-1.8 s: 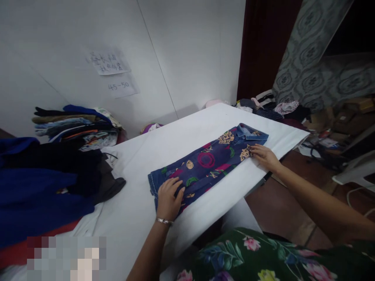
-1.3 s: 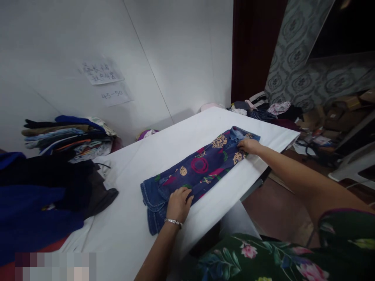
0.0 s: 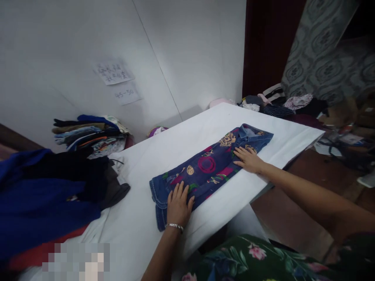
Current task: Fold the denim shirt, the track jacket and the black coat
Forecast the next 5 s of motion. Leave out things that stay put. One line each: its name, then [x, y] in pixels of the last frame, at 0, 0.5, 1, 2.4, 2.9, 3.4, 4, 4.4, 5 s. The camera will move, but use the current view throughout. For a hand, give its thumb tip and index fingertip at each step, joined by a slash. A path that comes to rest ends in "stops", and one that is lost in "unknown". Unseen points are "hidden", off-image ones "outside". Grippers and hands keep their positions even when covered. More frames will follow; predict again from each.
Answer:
patterned denim shirt: [207, 168] [216, 166] [218, 166] [207, 174] [213, 168] [213, 170] [227, 160] [227, 159] [224, 158]
left hand: [191, 196]/[189, 186] [193, 199]/[190, 188] [158, 196]/[161, 193] [165, 187]/[163, 189] [164, 194]/[159, 186] [152, 188]/[156, 184] [214, 168]/[213, 159] [209, 169]/[211, 161] [209, 164]/[203, 152]
right hand: [234, 161]/[231, 151] [225, 167]/[221, 155] [214, 169]/[209, 158] [186, 196]/[182, 182] [176, 199]/[170, 187] [169, 194]/[165, 182] [219, 153]/[207, 159] [218, 161]/[212, 157] [223, 157]/[215, 146]

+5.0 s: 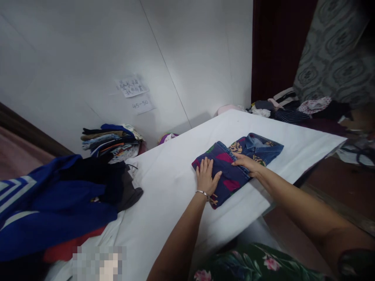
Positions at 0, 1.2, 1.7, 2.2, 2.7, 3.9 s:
patterned denim shirt: [234, 166] [234, 166] [235, 165] [238, 161] [246, 156] [215, 180]
left hand: [219, 172]/[213, 159] [210, 174]/[200, 168] [206, 168]/[199, 167] [206, 169]/[199, 169] [219, 159]/[216, 163] [190, 185]/[180, 176]
right hand: [233, 165]/[225, 154] [236, 164]/[229, 156] [231, 164]/[229, 156] [246, 149]/[243, 142] [260, 142]/[258, 138] [229, 171]/[225, 161]

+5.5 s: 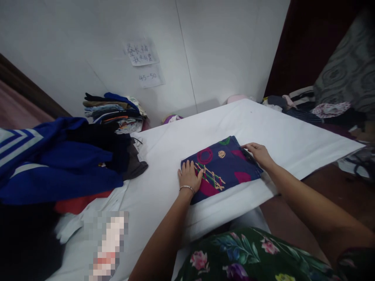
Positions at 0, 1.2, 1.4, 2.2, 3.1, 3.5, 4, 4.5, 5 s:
left hand: [202, 169]/[192, 161] [202, 169]/[193, 161] [202, 168]/[192, 161] [207, 174]/[197, 163] [207, 174]/[197, 163] [207, 175]/[197, 164] [193, 160]/[188, 155] [190, 155]/[190, 160] [187, 160]/[184, 162]

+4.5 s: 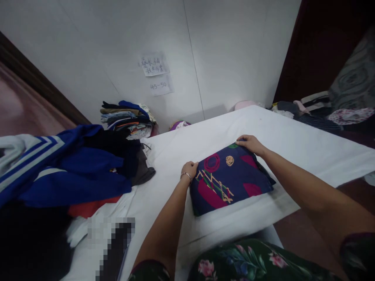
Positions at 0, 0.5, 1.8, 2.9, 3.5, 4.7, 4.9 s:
left hand: [197, 162]/[197, 168] [195, 167]/[191, 169] [196, 190]/[204, 187] [194, 166]/[194, 170] [200, 163]/[195, 155] [221, 155]/[219, 153] [227, 162]/[227, 158]
right hand: [235, 143]/[236, 143] [238, 151]/[237, 151] [258, 165]/[249, 161] [238, 156]/[241, 148] [245, 149]/[246, 145] [240, 147]/[244, 149] [253, 147]/[252, 148]

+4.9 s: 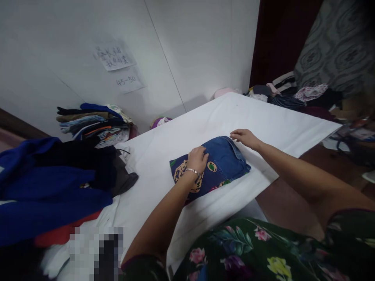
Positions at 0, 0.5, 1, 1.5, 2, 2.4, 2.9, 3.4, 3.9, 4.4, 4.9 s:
patterned denim shirt: [211, 165] [206, 166] [207, 166] [210, 168] [209, 167] [211, 169] [210, 168] [207, 161] [208, 121] [208, 175] [206, 175]
left hand: [207, 154]/[207, 150] [222, 172]/[223, 170] [217, 182]/[214, 169] [201, 175]/[194, 164] [181, 166]/[177, 165] [185, 167]/[183, 166] [184, 169]/[184, 167] [181, 155]/[177, 144] [178, 115]/[183, 107] [198, 205]/[210, 199] [198, 211]/[208, 197]
right hand: [230, 136]/[230, 136] [242, 169]/[235, 161] [244, 169]/[236, 166] [209, 167]/[206, 155] [210, 161]/[210, 152] [216, 151]/[215, 146] unknown

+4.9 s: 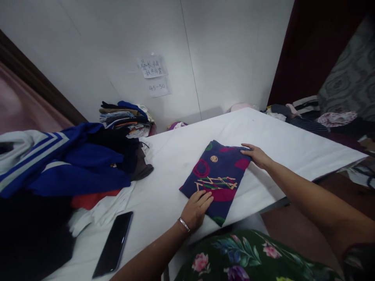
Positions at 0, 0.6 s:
left hand: [204, 210]/[215, 198] [191, 196]/[192, 196]
right hand: [240, 153]/[240, 147] [232, 156]/[230, 156]

